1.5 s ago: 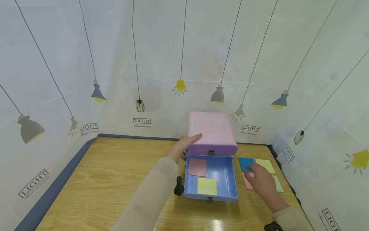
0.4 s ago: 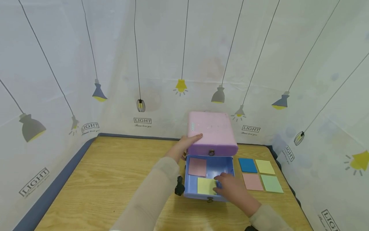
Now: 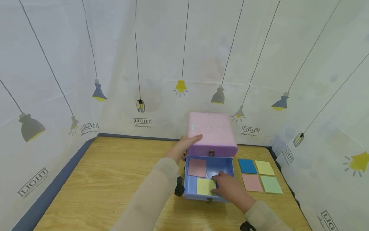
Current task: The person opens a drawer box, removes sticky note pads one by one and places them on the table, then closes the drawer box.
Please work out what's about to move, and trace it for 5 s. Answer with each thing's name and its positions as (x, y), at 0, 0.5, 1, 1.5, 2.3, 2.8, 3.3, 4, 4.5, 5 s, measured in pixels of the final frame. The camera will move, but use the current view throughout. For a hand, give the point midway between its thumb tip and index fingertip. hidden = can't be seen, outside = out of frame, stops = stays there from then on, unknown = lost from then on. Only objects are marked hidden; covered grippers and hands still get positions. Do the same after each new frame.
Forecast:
yellow sticky note pad: (206, 187) (206, 187) (206, 187) (207, 188) (230, 180) (249, 179) (253, 189) (254, 199) stops
right hand: (211, 183) (211, 183) (212, 181) (214, 182) (235, 173) (253, 170) (255, 180) (254, 189) (252, 192) (250, 194)

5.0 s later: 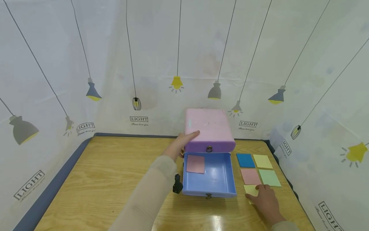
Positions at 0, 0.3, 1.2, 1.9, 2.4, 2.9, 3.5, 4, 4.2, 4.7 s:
pink sticky note pad: (195, 164) (195, 164) (195, 164) (195, 164) (195, 164) (195, 164) (195, 166) (199, 169) (200, 170) (213, 169)
right hand: (249, 189) (249, 190) (250, 184) (230, 172) (210, 166) (199, 164) (198, 166) (202, 164) (203, 163) (217, 162)

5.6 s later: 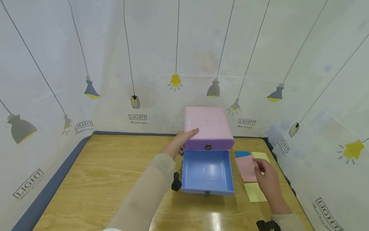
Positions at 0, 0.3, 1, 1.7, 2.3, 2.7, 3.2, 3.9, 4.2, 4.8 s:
pink sticky note pad: (247, 167) (259, 176) (276, 191) (274, 193) (274, 193) (268, 190) (276, 194) stops
right hand: (252, 161) (263, 171) (282, 184) (279, 189) (278, 188) (265, 184) (253, 186) (252, 189) (250, 187) (237, 183)

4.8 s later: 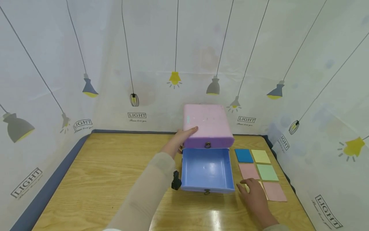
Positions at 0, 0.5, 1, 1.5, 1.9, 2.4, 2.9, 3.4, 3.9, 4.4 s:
light blue plastic drawer: (208, 171) (208, 171) (209, 170) (207, 162) (206, 157) (206, 154) stops
right hand: (237, 181) (229, 184) (230, 186) (227, 171) (226, 161) (224, 155) (223, 152) (223, 153) (211, 163) (203, 165)

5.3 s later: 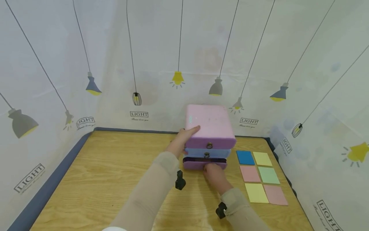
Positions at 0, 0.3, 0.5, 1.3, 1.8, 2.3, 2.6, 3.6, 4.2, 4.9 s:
purple plastic drawer: (205, 164) (205, 167) (206, 168) (207, 175) (208, 178) stops
right hand: (207, 170) (208, 174) (210, 177) (212, 192) (212, 201) (210, 204) (209, 206) (209, 185) stops

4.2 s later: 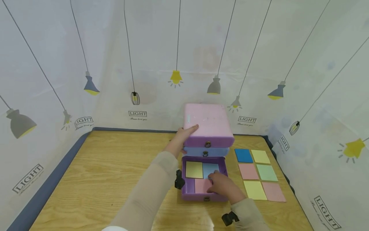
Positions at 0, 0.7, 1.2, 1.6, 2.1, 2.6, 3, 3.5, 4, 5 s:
pink sticky note pad: (204, 186) (203, 186) (204, 186) (204, 185) (208, 184) (228, 181) (249, 190) (258, 205) (261, 212) (262, 213)
right hand: (207, 184) (208, 183) (208, 180) (209, 179) (212, 176) (233, 173) (252, 180) (259, 193) (262, 200) (263, 201)

